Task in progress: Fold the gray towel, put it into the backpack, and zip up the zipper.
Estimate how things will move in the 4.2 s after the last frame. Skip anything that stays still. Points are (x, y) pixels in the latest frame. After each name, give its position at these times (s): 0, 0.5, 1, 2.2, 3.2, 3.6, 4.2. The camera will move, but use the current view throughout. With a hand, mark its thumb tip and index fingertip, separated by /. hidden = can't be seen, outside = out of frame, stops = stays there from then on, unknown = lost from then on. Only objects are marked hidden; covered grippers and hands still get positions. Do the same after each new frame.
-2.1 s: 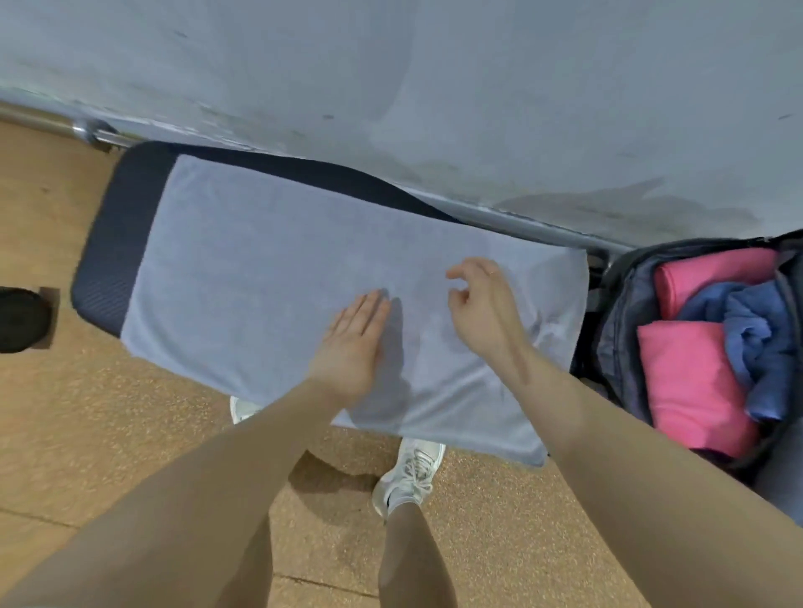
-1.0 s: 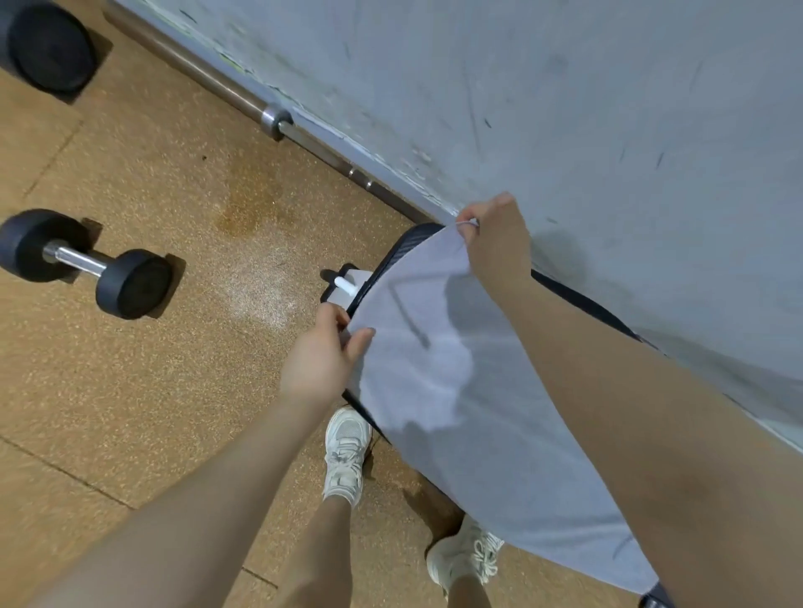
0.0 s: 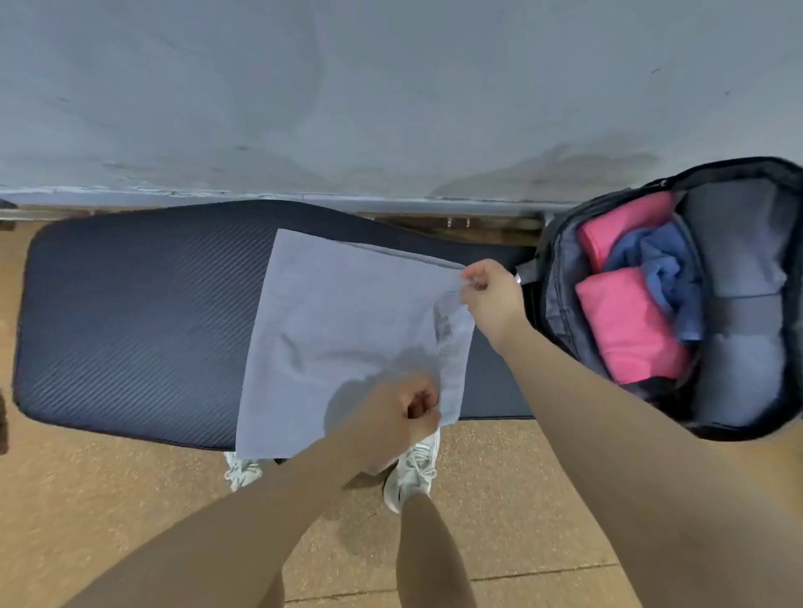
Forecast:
gray towel: (351, 345) (364, 345) (359, 348) (324, 325) (323, 400) (331, 417) (336, 359)
left hand: (437, 407)/(426, 415) (320, 266)/(332, 252) (292, 238)/(281, 236) (253, 395)/(239, 375) (219, 426)/(216, 439) (236, 462)/(243, 474) (217, 306)/(210, 293)
right hand: (470, 287)/(461, 279) (476, 267)/(477, 255) (477, 267)/(475, 267) (421, 395)/(427, 388) (428, 406)/(428, 424) (434, 444)/(446, 466) (432, 301)/(447, 278)

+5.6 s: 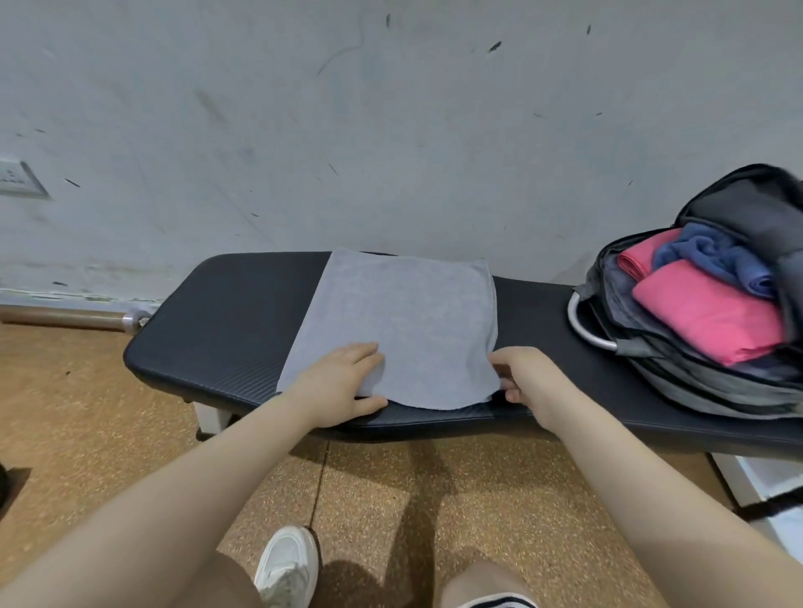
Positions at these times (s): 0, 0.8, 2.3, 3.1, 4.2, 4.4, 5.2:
gray towel: (401, 326) (406, 327) (416, 351) (427, 342) (434, 339) (423, 340) (389, 337)
left hand: (390, 394)/(386, 344) (465, 335)/(463, 351) (333, 420)/(325, 417) (347, 282)/(345, 291) (426, 333)/(394, 295) (468, 338)/(450, 293) (371, 325)/(346, 298)
right hand: (490, 364)/(480, 368) (512, 414)/(516, 411) (525, 372)/(517, 372) (509, 295)/(507, 298) (516, 330)/(526, 326) (523, 348)/(531, 348) (407, 323)/(409, 344)

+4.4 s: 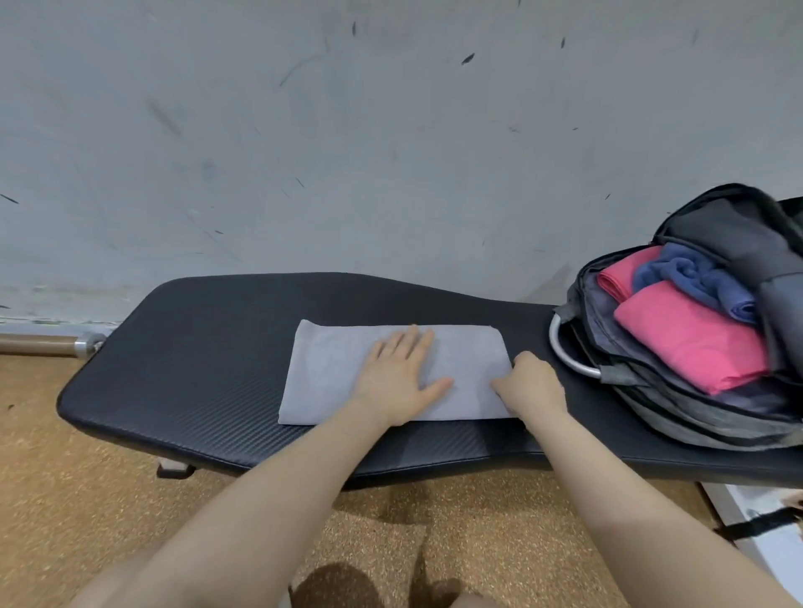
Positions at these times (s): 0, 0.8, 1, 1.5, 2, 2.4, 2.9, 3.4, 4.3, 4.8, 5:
gray towel: (399, 374) (361, 373) (366, 375) (362, 366) (398, 363) (407, 366) (410, 370) (448, 380) (526, 326) (625, 265) (656, 267)
left hand: (447, 372)/(426, 322) (342, 361)/(314, 330) (321, 365)/(286, 348) (326, 349)/(313, 347) (415, 369)/(412, 366) (416, 429)/(424, 356) (414, 431)/(402, 363) (438, 429)/(381, 301) (524, 312)/(508, 262) (623, 257)/(603, 209) (654, 254)/(633, 219)
right hand: (505, 380)/(513, 379) (380, 358)/(383, 382) (414, 350)/(411, 319) (371, 374)/(392, 332) (427, 327)/(438, 322) (427, 342)/(445, 312) (422, 438)/(404, 361) (462, 315)/(458, 348) (558, 282)/(549, 281) (714, 315)/(700, 306) (750, 301)/(756, 279)

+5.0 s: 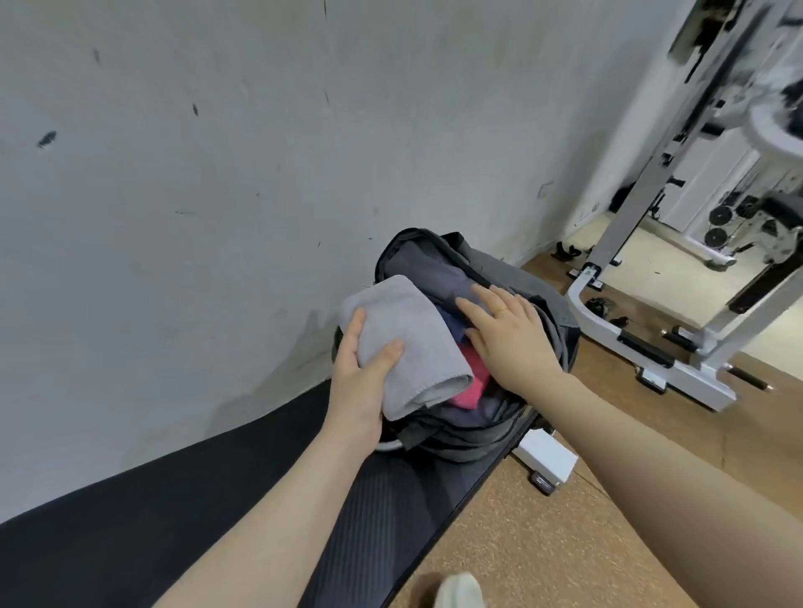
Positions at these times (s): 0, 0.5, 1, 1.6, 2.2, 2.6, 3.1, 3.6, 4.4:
gray towel: (408, 347) (418, 352) (434, 337) (433, 348) hidden hidden hidden hidden hidden
gray backpack: (470, 338) (459, 345) (463, 337) (462, 343) (460, 344) (457, 342) (457, 334) (453, 335) (452, 344)
left hand: (402, 339)/(367, 302) (435, 368)/(423, 320) (476, 342)/(444, 310) (455, 359)/(428, 304) (332, 352)/(325, 327) (367, 391)/(401, 346) (521, 405)/(524, 353) (465, 433)/(474, 388) (428, 424)/(443, 417)
right hand: (472, 338)/(466, 314) (464, 332)/(471, 296) (486, 289)/(474, 269) (491, 303)/(518, 275) (414, 401)/(407, 359) (456, 443)/(456, 380) (550, 369)/(543, 353) (526, 423)/(533, 422) (491, 437)/(496, 441)

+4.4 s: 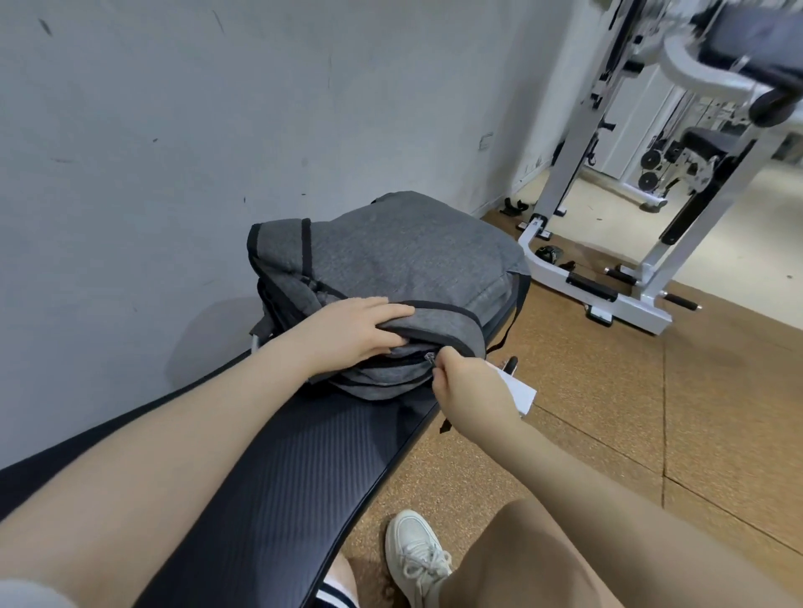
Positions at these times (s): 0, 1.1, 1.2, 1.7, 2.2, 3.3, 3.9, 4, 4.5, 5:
gray backpack: (395, 282) (391, 286) (389, 287) (391, 284) (392, 286) (386, 299) (384, 310) (377, 313) (362, 293) (378, 267)
left hand: (375, 357)/(389, 348) (388, 362)/(362, 354) (389, 362)/(362, 356) (391, 359)/(367, 363) (325, 362)/(302, 380) (317, 354)/(314, 359) (234, 308)/(238, 316) (237, 307)/(239, 312) (221, 277)/(223, 274) (217, 269)/(235, 279)
right hand: (437, 358)/(443, 363) (392, 371)/(385, 334) (387, 369)/(381, 335) (398, 344)/(409, 340) (392, 356)/(400, 350) (356, 361)/(366, 350) (308, 281)/(308, 278) (267, 255)/(258, 255) (224, 286)/(225, 282) (303, 232)/(309, 246)

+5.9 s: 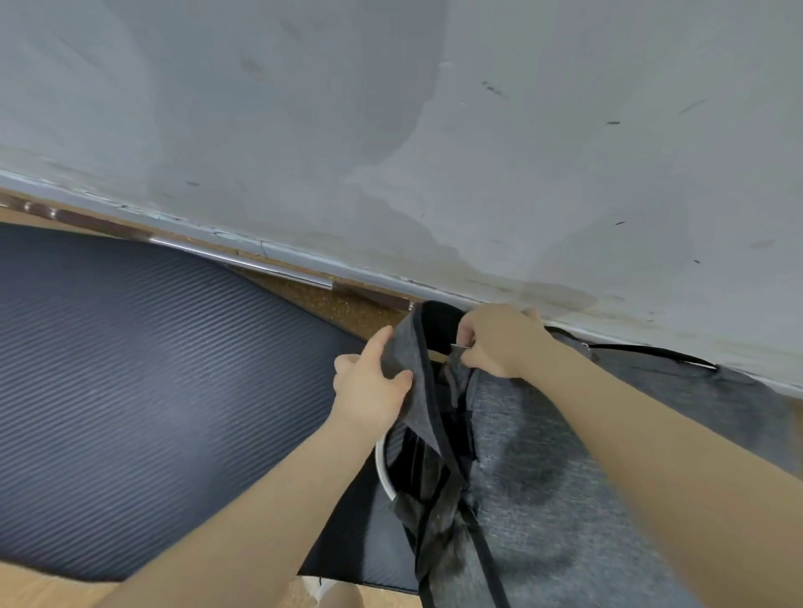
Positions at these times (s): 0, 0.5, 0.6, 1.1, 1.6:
gray backpack: (577, 476) (602, 484) (602, 487) (611, 486) (606, 498)
left hand: (405, 367)/(390, 316) (493, 353)/(478, 357) (485, 350)/(472, 363) (508, 337)/(490, 334) (531, 315)/(516, 318)
right hand: (463, 346)/(462, 349) (470, 328)/(475, 330) (470, 327)/(480, 328) (547, 307)/(548, 312) (600, 310)/(597, 321)

